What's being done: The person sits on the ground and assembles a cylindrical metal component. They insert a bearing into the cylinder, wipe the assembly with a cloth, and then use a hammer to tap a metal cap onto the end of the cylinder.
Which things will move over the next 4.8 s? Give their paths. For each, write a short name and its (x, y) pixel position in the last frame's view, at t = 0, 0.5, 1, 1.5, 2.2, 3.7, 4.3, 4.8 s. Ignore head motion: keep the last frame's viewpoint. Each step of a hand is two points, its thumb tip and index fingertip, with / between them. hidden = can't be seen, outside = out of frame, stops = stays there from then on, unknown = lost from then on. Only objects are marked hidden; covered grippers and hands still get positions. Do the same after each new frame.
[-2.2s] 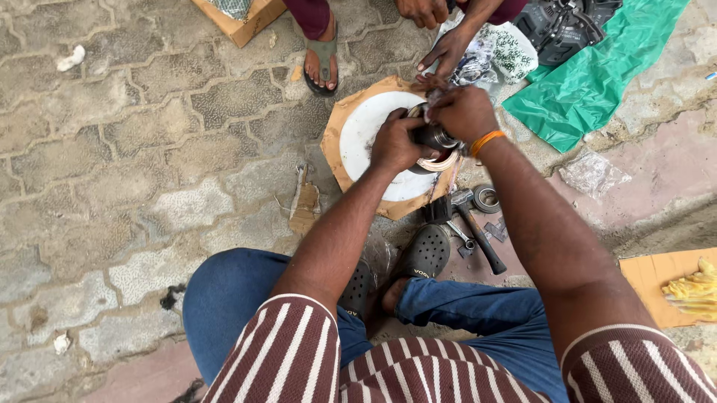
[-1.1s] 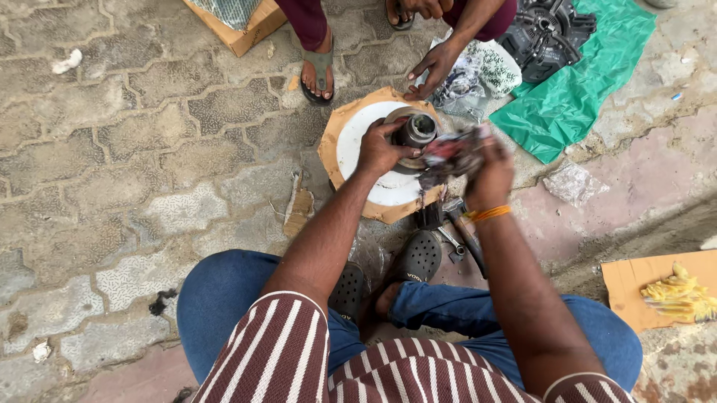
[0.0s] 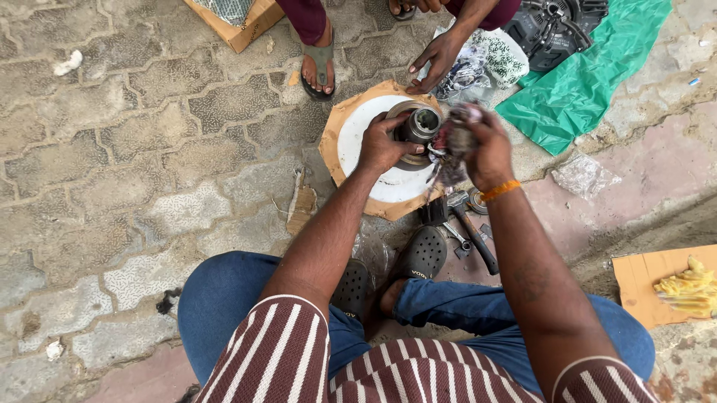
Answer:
cylindrical metal hub with flange: (416, 132) (423, 126) (422, 130) (427, 135) (424, 144) (423, 143) (419, 142) (416, 128)
multicoloured cleaning rag: (455, 140) (449, 137) (455, 128) (457, 141) (422, 117) (529, 206) (541, 207) (608, 210)
left hand: (424, 153)/(410, 116) (420, 148)/(411, 118) (418, 137)/(418, 118) (431, 156)/(419, 120) (428, 156)/(417, 125) (388, 136)/(388, 131) (391, 136)/(396, 135) (376, 154)/(381, 164)
right hand: (471, 124)/(467, 109) (431, 142)/(444, 142) (427, 145)/(426, 131) (457, 147)/(456, 133) (426, 112)/(415, 104) (561, 196)/(562, 183) (574, 195)/(573, 181) (660, 202)/(649, 189)

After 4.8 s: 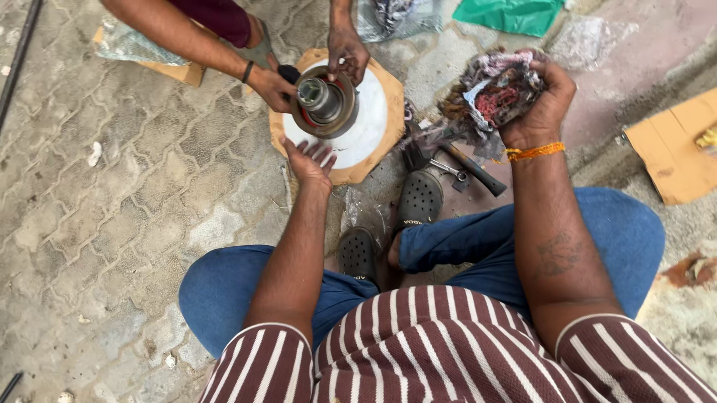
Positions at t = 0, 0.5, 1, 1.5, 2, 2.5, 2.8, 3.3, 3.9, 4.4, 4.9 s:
multicoloured cleaning rag: (495, 95) (405, 135) (419, 139) (418, 174) (413, 157) (412, 142) (398, 143) (413, 143) (415, 141) (404, 108) (401, 111)
steel bearing ring: (466, 121) (466, 121) (466, 121) (465, 118) (462, 114) (468, 86) (461, 99) (454, 155) (462, 115) (469, 98) (484, 104)
left hand: (279, 135)/(307, 138) (388, 127)/(397, 127) (415, 139)/(421, 139) (413, 138)/(416, 145) (401, 116)/(413, 126) (389, 113)/(405, 122) (363, 132)/(376, 131) (382, 159)/(385, 152) (376, 140)/(379, 147) (366, 147)/(357, 130) (362, 126)/(378, 135)
right hand: (539, 63)/(527, 53) (419, 125)/(407, 113) (431, 109)/(428, 100) (469, 110)/(469, 96) (463, 99)/(457, 95) (468, 45)/(469, 63) (464, 88)/(455, 100) (418, 165)/(411, 170) (435, 142)/(418, 140) (411, 130)/(402, 124) (453, 126)/(430, 127)

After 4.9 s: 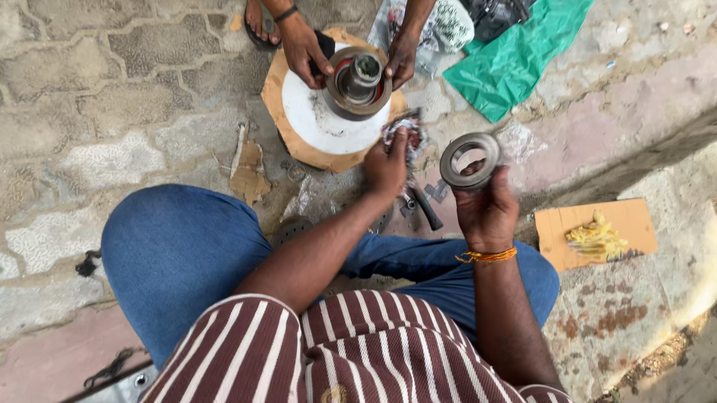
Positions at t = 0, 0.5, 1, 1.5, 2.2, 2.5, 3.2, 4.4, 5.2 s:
cylindrical metal hub with flange: (358, 82) (358, 82) (358, 82) (358, 82) (351, 72) (348, 79) (352, 95) (360, 84) (358, 93)
multicoloured cleaning rag: (404, 137) (432, 142) (403, 150) (419, 163) (356, 158) stops
steel bearing ring: (470, 161) (466, 168) (462, 176) (463, 170) (414, 111) (369, 56) (358, 48) (365, 38) (361, 50)
dark wooden block: (381, 160) (381, 160) (381, 160) (381, 160) (381, 160) (381, 160) (381, 160) (380, 168) (471, 125)
left hand: (403, 135)/(406, 148) (434, 148)/(430, 144) (410, 139)/(413, 143) (419, 176)/(410, 172) (348, 92)/(338, 29) (347, 83)/(341, 29) (354, 68)/(343, 21) (375, 71)/(352, 5) (366, 99)/(334, 12)
right hand: (508, 169)/(489, 162) (440, 175)/(434, 166) (494, 192)/(479, 183) (484, 184)/(476, 178) (434, 115)/(424, 116) (391, 55)/(380, 48) (382, 43)/(373, 40) (386, 146)/(403, 153) (481, 135)/(450, 128)

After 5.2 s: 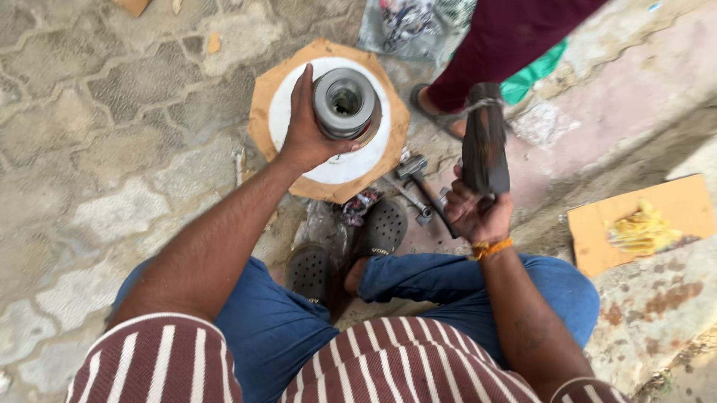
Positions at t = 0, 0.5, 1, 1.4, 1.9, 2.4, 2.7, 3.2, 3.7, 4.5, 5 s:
steel bearing ring: (344, 100) (339, 100) (341, 100) (341, 99) (345, 95) (340, 105) (335, 100) (336, 100) (355, 87) (356, 87) (346, 90)
dark wooden block: (485, 140) (464, 166) (555, 130) (476, 124) (475, 80) (375, 35) (382, 54) (385, 32) outside outside (392, 44)
right hand: (495, 172)/(457, 169) (463, 201)/(442, 175) (561, 160)/(581, 132) (520, 137)/(458, 138) (423, 120)/(441, 83) (334, 86)/(350, 41) (345, 93)/(353, 59) (342, 84)/(353, 51) (384, 60)/(406, 24) (379, 61)/(397, 32) (361, 82)/(378, 43)

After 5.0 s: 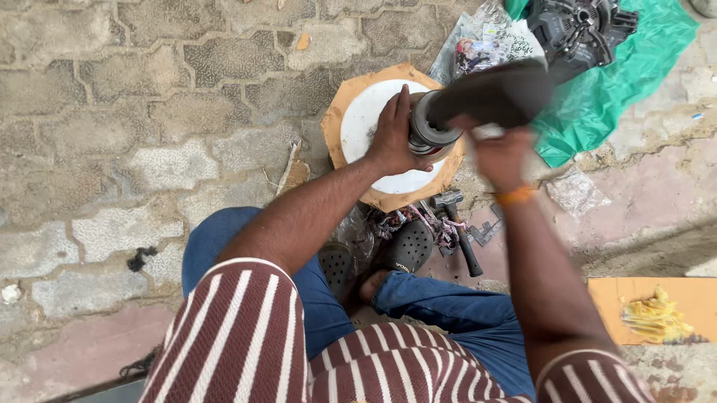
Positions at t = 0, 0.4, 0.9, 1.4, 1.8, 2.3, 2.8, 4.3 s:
cylindrical metal hub with flange: (426, 146) (424, 143) (425, 143) (421, 143) (427, 148) (435, 155) (448, 147) (439, 149)
dark wooden block: (493, 96) (490, 93) (493, 96) (477, 96) (468, 93) (456, 92) (468, 89) (475, 80)
left hand: (430, 170)/(403, 86) (430, 171)/(406, 87) (436, 166)/(408, 85) (426, 168)/(405, 87) (445, 153)/(414, 70) (465, 137)/(437, 71) (476, 125)/(462, 82) (470, 123)/(443, 72)
right hand: (464, 120)/(491, 94) (452, 117)/(484, 86) (448, 126)/(467, 104) (440, 125)/(457, 103) (438, 126)/(461, 98) (482, 141)/(516, 97) (457, 239)/(467, 240) (605, 199)/(634, 189)

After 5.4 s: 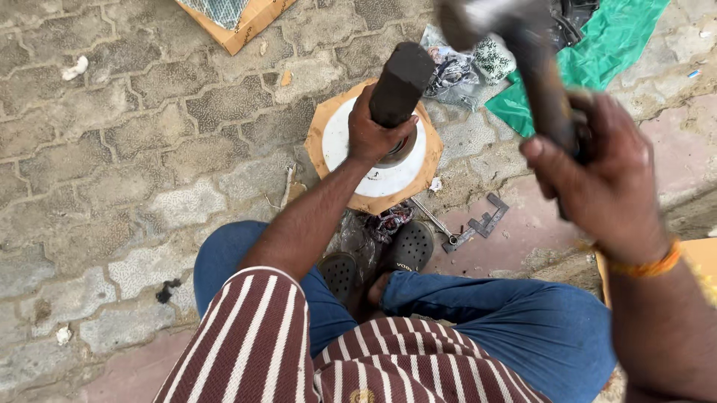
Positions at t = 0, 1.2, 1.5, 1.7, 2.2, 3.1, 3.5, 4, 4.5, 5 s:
dark wooden block: (400, 84) (402, 85) (360, 71) (359, 71) (351, 73) (346, 73) (363, 66) (393, 107) (408, 112) (405, 109)
hammer with black grip: (540, 84) (546, 179) (504, 240) (507, 242) (492, 252) (486, 252) (486, 254) (489, 257) (490, 254) (465, 128)
left hand: (414, 121)/(391, 91) (412, 123)/(377, 86) (401, 111)/(386, 94) (401, 111)/(384, 93) (386, 102)/(388, 88) (379, 102)/(379, 88) (393, 108)/(381, 101) (384, 153)/(361, 121) (403, 161)/(352, 93) (386, 157)/(346, 99)
right hand: (533, 143)/(551, 110) (544, 210)/(537, 208) (494, 246)/(487, 259) (497, 241)/(490, 256) (483, 243)/(479, 257) (476, 242)/(475, 258) (476, 241)/(474, 258) (478, 240)/(477, 258) (475, 247)/(475, 264) (468, 158)/(462, 164)

